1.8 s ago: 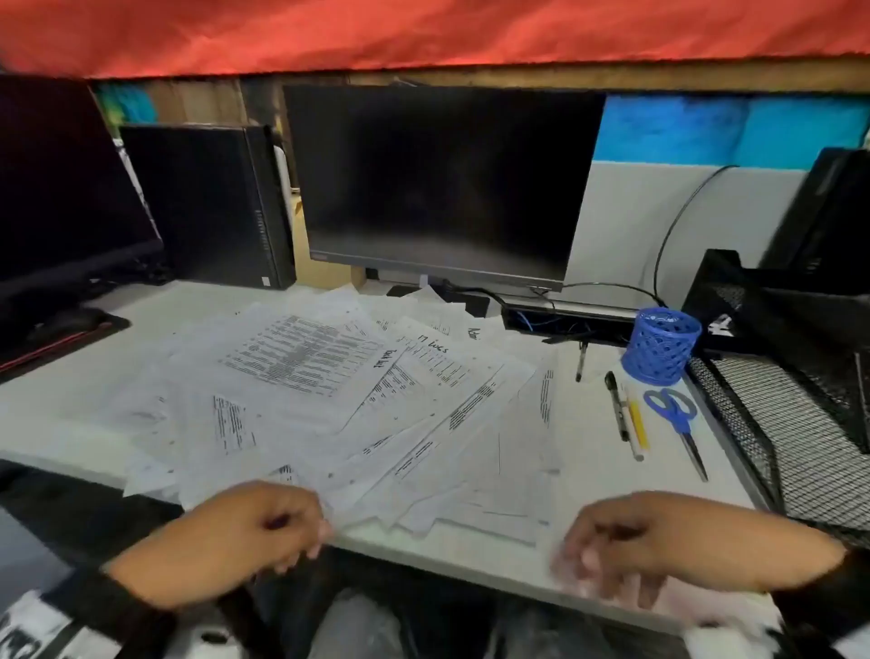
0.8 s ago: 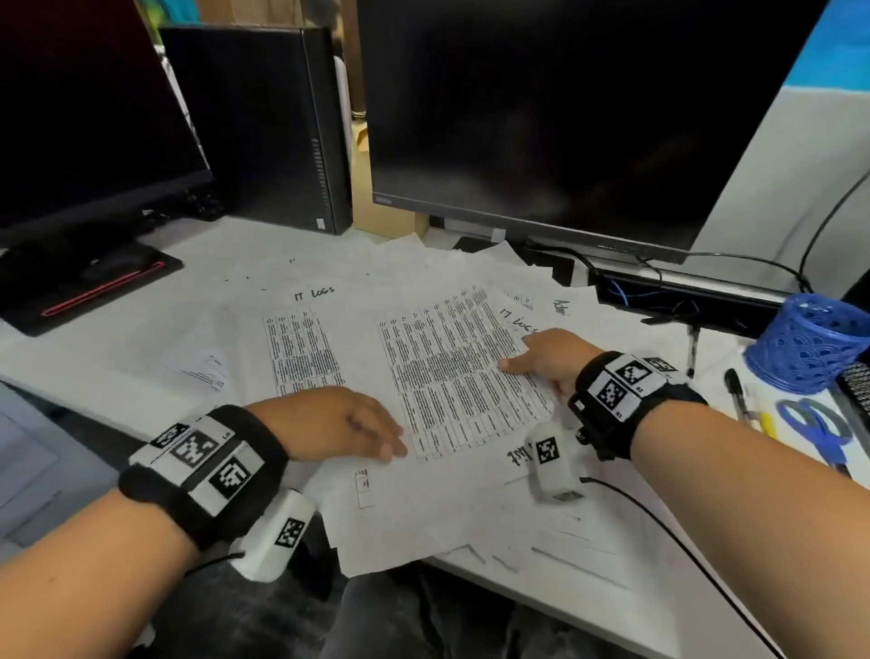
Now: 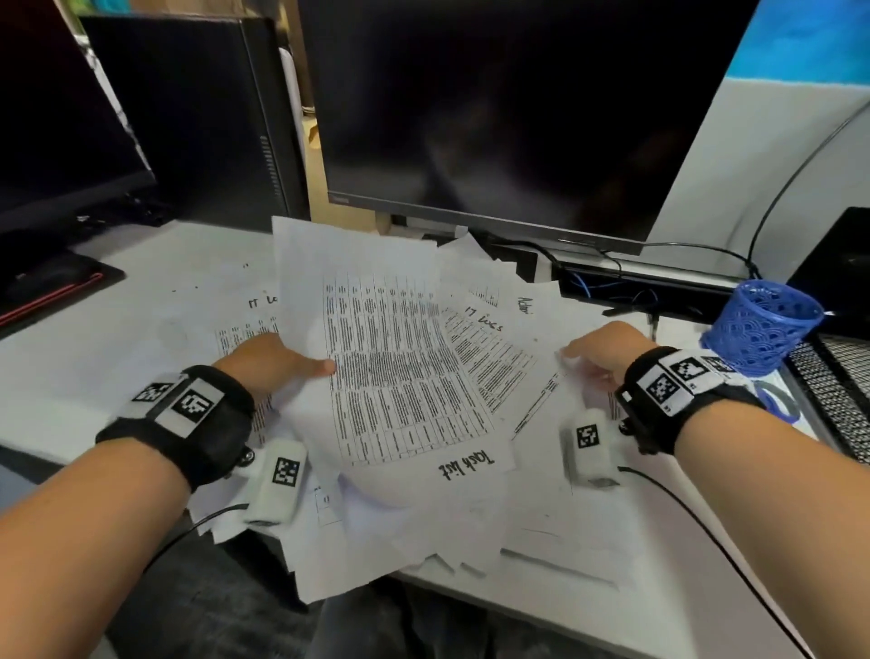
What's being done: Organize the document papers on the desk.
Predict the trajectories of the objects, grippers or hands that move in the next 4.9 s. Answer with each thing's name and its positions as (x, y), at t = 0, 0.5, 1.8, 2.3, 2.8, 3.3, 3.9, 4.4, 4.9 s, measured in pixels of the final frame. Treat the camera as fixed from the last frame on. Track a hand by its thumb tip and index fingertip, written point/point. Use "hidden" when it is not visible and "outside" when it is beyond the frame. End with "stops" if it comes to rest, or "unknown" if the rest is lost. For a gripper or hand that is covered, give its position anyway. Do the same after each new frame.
stack of printed papers headed 'Task list': (394, 364) (422, 366) (428, 358) (449, 383) (434, 416) (472, 391) (467, 403) stops
left hand: (353, 369)/(319, 360) (375, 365)/(353, 343) (354, 339)/(339, 323) (395, 357)/(387, 343) (312, 383)/(317, 375) (315, 400)/(329, 378) (299, 381)/(227, 316) (269, 380)/(222, 317) (329, 360)/(299, 370)
right hand: (559, 355)/(575, 359) (551, 313)/(551, 313) (498, 363)/(485, 352) (489, 377)/(509, 372) (489, 390)/(488, 388) (527, 376)/(525, 372) (530, 383)/(528, 387) stops

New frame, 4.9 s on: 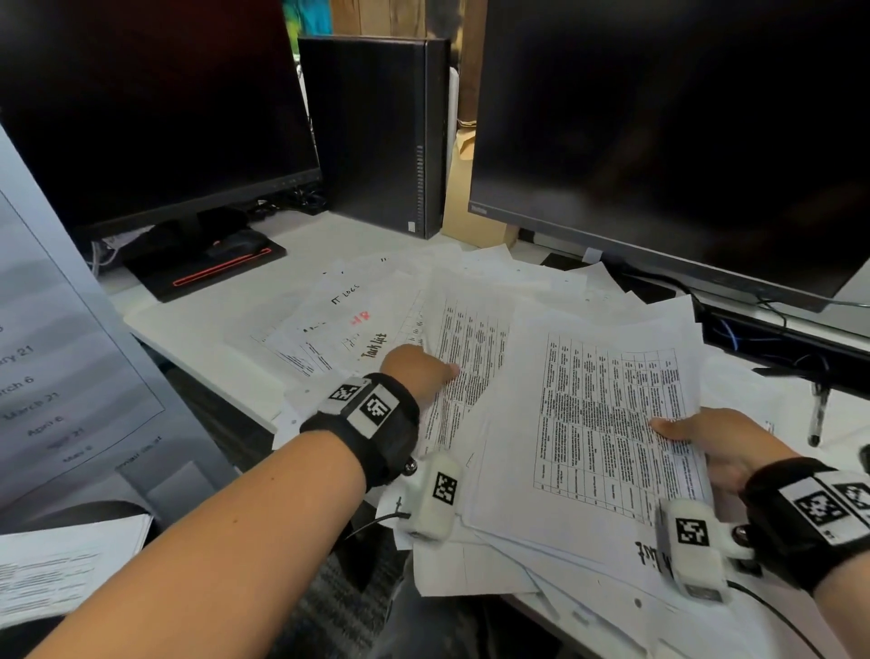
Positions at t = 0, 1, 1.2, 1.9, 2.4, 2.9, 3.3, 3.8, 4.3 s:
stack of printed papers headed 'Task list': (591, 428) (553, 388) (530, 377) (529, 335) (591, 366) (601, 268) (704, 207) (686, 269) (694, 274)
left hand: (455, 359)/(422, 363) (498, 375)/(495, 347) (481, 367)/(480, 335) (476, 314)/(472, 293) (535, 317)/(529, 292) (539, 263)/(523, 235) (655, 231)/(606, 192) (575, 229)/(564, 202) (576, 229)/(569, 203)
right hand: (656, 432)/(649, 432) (630, 372)/(614, 377) (710, 369)/(727, 366) (799, 281)/(793, 282) (717, 199)/(705, 212) (724, 298)/(711, 279) (809, 259)/(823, 227) outside (810, 295)/(810, 280)

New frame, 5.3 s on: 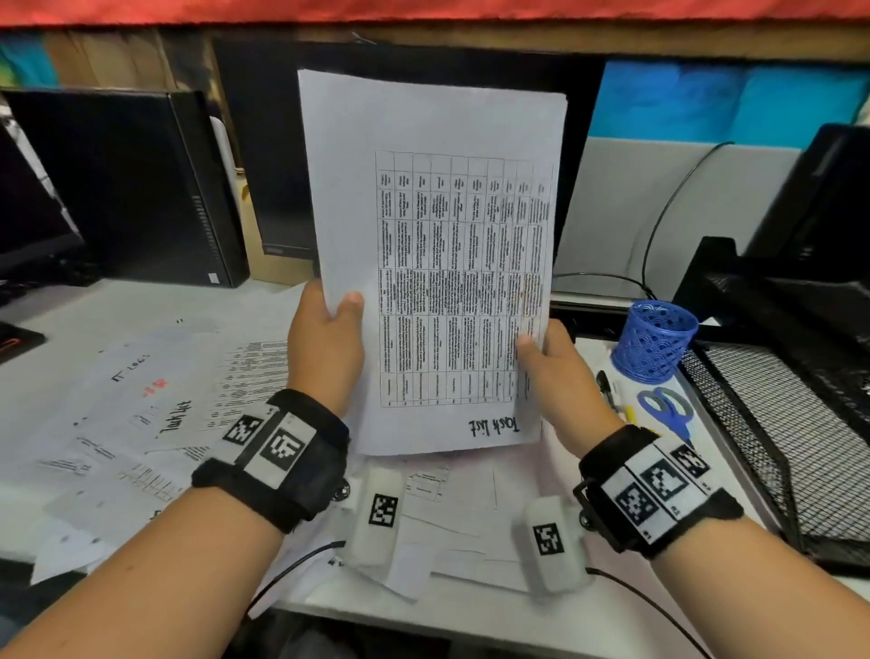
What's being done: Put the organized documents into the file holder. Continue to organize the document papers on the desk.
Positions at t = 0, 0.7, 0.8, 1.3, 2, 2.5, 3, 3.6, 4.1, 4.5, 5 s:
stack of printed papers headed 'Task list': (438, 272) hidden hidden hidden hidden hidden (829, 305) hidden hidden hidden hidden
stack of printed papers with 'Task List' and 'IT logs' sheets: (245, 383) (245, 383) (245, 383) (245, 383) (245, 383) (245, 383) (245, 383) (303, 378) (341, 380) (362, 391) (384, 392)

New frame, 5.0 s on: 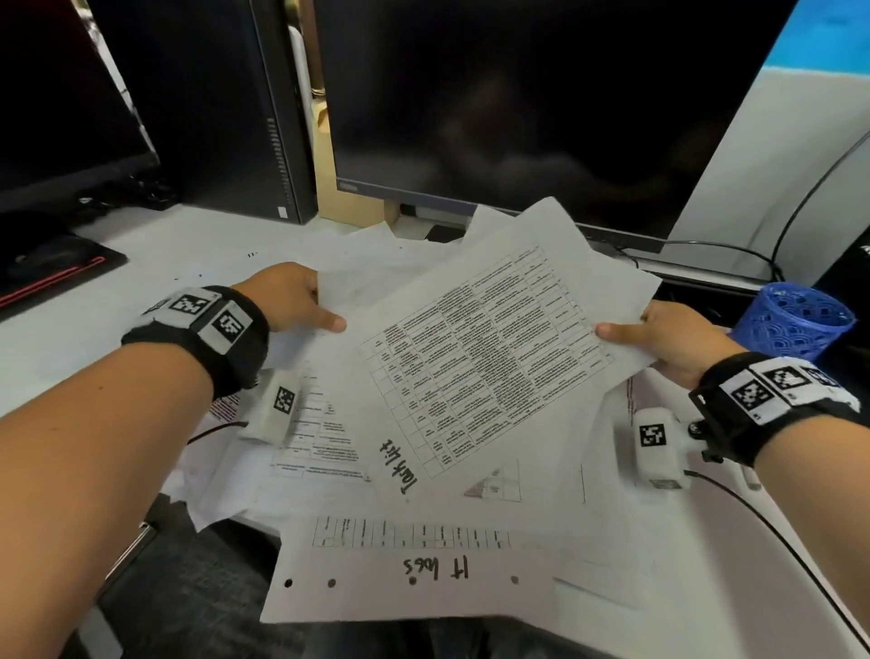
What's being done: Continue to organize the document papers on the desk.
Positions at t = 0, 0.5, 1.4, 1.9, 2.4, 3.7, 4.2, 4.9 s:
stack of printed papers with 'Task List' and 'IT logs' sheets: (476, 360) (453, 367) (474, 376) (464, 377) (471, 330) (361, 434) (405, 448) (373, 352)
left hand: (347, 327)/(340, 317) (349, 289)/(318, 300) (311, 208)/(328, 209) (419, 226)/(413, 240) (391, 251)/(395, 236) (289, 334)/(288, 353) (342, 347)/(341, 343) (251, 304)/(251, 304)
right hand: (604, 334)/(591, 315) (570, 350)/(570, 345) (603, 308)/(582, 292) (555, 285)/(546, 269) (596, 202)/(578, 198) (534, 334)/(546, 339) (501, 349)/(505, 360) (524, 358)/(520, 327)

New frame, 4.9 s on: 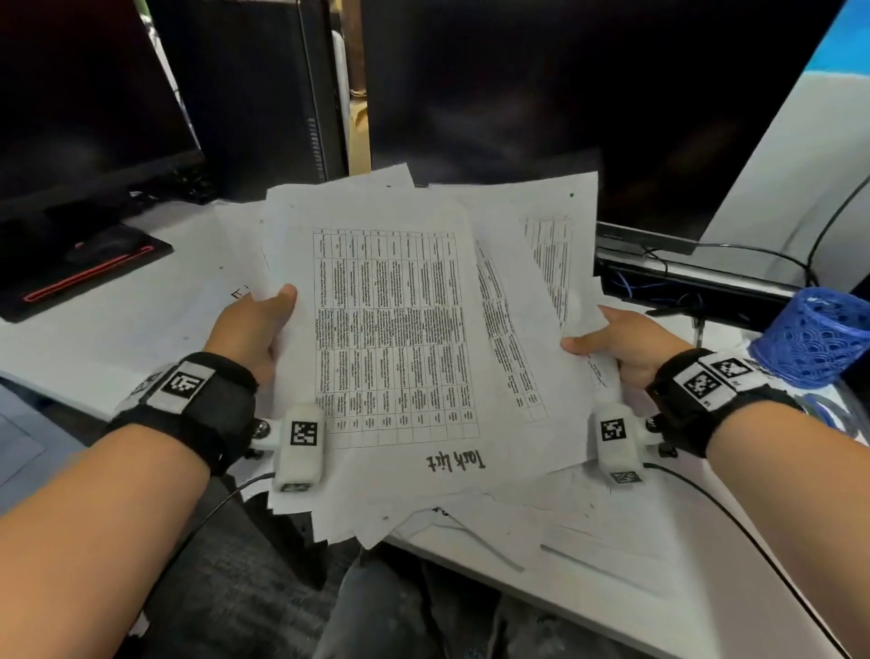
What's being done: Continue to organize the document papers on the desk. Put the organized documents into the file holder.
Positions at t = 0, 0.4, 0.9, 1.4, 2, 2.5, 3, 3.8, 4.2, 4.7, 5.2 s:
stack of printed papers with 'Task List' and 'IT logs' sheets: (408, 340) (473, 363) (485, 303) (533, 208) (533, 201) (513, 191) (536, 206) (541, 212) (525, 221) (550, 232) hidden
left hand: (294, 290)/(293, 291) (393, 294)/(372, 291) (404, 227)/(383, 197) (460, 131)/(415, 83) (451, 199)/(423, 160) (421, 178)/(410, 160) (440, 221)/(418, 195) (450, 250)/(431, 236) (423, 245)/(434, 229) (463, 247)/(459, 247) unknown
right hand: (555, 350)/(548, 323) (554, 366)/(533, 342) (585, 263)/(575, 247) (644, 181)/(670, 146) (667, 33)/outside (632, 206)/(622, 190) (622, 244)/(628, 213) (657, 68)/outside (606, 219)/(602, 204) (659, 293)/(645, 278) unknown

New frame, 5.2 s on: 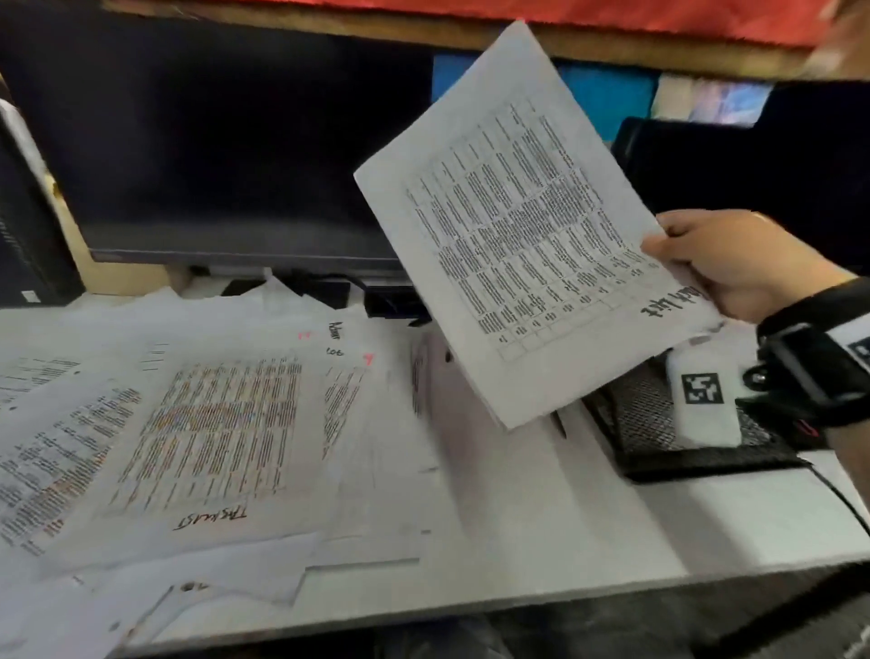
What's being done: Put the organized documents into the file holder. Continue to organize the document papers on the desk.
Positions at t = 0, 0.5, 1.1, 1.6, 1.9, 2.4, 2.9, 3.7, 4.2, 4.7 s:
stack of printed papers headed 'TASKLIST' with red numbers: (204, 435) (204, 435) (204, 435) (204, 435) (204, 435) (204, 435) (204, 435) (250, 415) (198, 447) (186, 435)

